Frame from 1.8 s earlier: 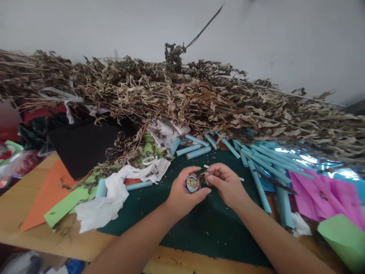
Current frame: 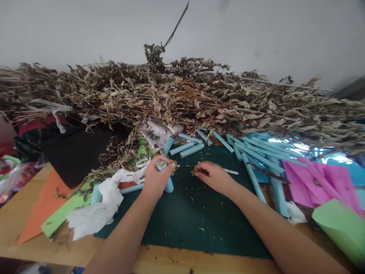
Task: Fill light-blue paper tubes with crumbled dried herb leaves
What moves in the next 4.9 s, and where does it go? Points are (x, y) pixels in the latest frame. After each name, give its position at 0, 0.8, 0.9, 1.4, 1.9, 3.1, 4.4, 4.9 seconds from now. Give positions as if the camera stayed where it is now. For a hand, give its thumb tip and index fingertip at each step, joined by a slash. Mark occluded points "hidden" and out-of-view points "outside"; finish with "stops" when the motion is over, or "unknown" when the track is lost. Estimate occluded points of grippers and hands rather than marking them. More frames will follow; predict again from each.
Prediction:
light-blue paper tube with herb filling: (165, 174) (178, 186) (178, 185) (192, 193) (191, 196) (193, 201) (189, 201) (194, 204)
pinch of dried herb leaves: (197, 172) (194, 177) (194, 177) (205, 176) (191, 193) (198, 198) (194, 190) (193, 191)
left hand: (175, 164)/(170, 165) (191, 175)/(185, 175) (191, 176)/(186, 175) (205, 194)/(197, 194) (202, 206)/(198, 195) (203, 195)/(198, 191) (193, 186)/(195, 189) (200, 195)/(206, 198)
right hand: (197, 174)/(195, 174) (194, 177)/(189, 176) (196, 175)/(191, 176) (202, 177)/(199, 178) (195, 190)/(192, 194) (202, 194)/(196, 188) (191, 193)/(196, 192) (200, 208)/(206, 204)

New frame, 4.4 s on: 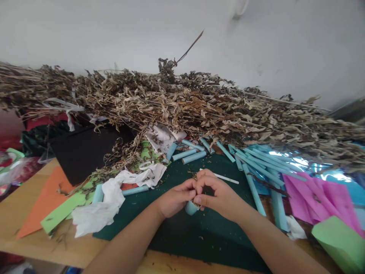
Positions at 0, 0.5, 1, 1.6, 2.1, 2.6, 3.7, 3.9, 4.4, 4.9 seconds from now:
left hand: (197, 191)/(198, 195) (202, 200)/(208, 204) (197, 202)/(202, 204) (194, 201)/(200, 204) (197, 203)/(198, 204) (200, 208)/(207, 204) (200, 200)/(202, 202) (200, 196)/(202, 203) (211, 222)/(200, 206) (205, 211)/(198, 207)
right hand: (194, 198)/(199, 197) (202, 213)/(207, 210) (207, 204)/(200, 200) (198, 195)/(196, 194) (196, 194)/(196, 199) (202, 210)/(197, 205) (196, 208)/(188, 183) (196, 204)/(186, 183) (199, 205)/(186, 187) (192, 202)/(181, 187)

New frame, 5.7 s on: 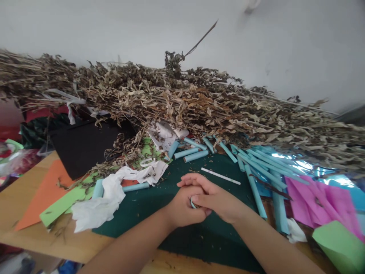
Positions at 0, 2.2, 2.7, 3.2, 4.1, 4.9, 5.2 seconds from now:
light-blue paper tube with herb filling: (193, 202) (199, 204) (198, 204) (200, 204) (201, 213) (194, 204) (193, 200)
thin white tamping stick: (221, 176) hidden hidden (253, 181) (197, 205) (207, 179) (218, 196)
left hand: (209, 212)/(200, 209) (211, 215)/(205, 211) (209, 215)/(204, 211) (215, 219)/(204, 208) (204, 229)/(205, 220) (203, 220)/(198, 211) (205, 209)/(200, 204)

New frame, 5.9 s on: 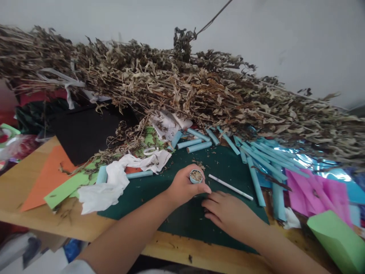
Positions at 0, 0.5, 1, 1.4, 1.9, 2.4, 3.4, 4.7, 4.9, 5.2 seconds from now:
light-blue paper tube with herb filling: (196, 177) (203, 188) (207, 199) (207, 198) (209, 207) (207, 201) (212, 193) (213, 199) stops
thin white tamping stick: (230, 187) (230, 187) (230, 187) (230, 187) (230, 187) (231, 179) (271, 162) (247, 181) (245, 180) (244, 181)
small dried leaf scrap: (225, 202) (243, 196) (205, 196) hidden hidden hidden hidden hidden hidden hidden
left hand: (215, 191)/(203, 181) (222, 211)/(208, 195) (223, 226)/(217, 208) (220, 224)/(218, 207) (210, 204)/(225, 211) (208, 194)/(215, 196) (217, 203)/(214, 194) (227, 217)/(224, 202) (223, 209)/(222, 199) (227, 203)/(231, 195)
right hand: (210, 213)/(206, 211) (235, 196)/(231, 195) (210, 197)/(208, 200) (217, 201)/(207, 197) (230, 204)/(215, 200) (222, 174)/(220, 175) (310, 146)/(290, 152) (291, 166)/(254, 189) (289, 164)/(251, 188) (290, 170)/(250, 191)

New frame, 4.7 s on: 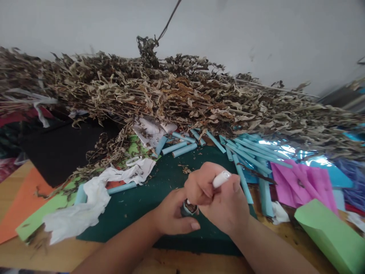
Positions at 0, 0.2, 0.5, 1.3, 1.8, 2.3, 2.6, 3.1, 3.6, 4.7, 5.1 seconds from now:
thin white tamping stick: (208, 190) (206, 188) (205, 191) (217, 192) (211, 198) (199, 205) (219, 195) (221, 196) (211, 203) (252, 230) (191, 203)
left hand: (200, 227)/(201, 210) (201, 217)/(201, 206) (201, 211)/(207, 201) (201, 217)/(197, 210) (201, 219)/(201, 211) unknown
right hand: (233, 174)/(212, 199) (231, 172)/(210, 197) (232, 179)/(209, 201) (285, 175)/(235, 200) (269, 192)/(223, 208) (219, 214)/(202, 227) (284, 183)/(232, 204) (272, 182)/(234, 207) (260, 194)/(226, 214) (222, 256)/(219, 246) (184, 206)/(183, 213)

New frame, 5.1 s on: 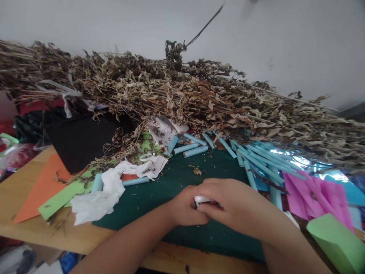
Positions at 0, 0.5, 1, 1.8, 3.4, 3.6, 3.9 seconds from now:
thin white tamping stick: (208, 201) (211, 190) (273, 191) (252, 205) (244, 199) (241, 199) (245, 197)
left hand: (207, 215)/(214, 211) (210, 217)/(209, 210) (214, 217)/(209, 211) (213, 217)/(212, 211) (219, 219)/(218, 215) (215, 218)/(219, 212) (213, 215)/(213, 209)
right hand: (203, 203)/(202, 209) (206, 200)/(212, 199) (318, 189)/(280, 205) (326, 204)/(270, 223) (285, 194)/(253, 218) (285, 191)/(251, 214) (290, 190)/(256, 212)

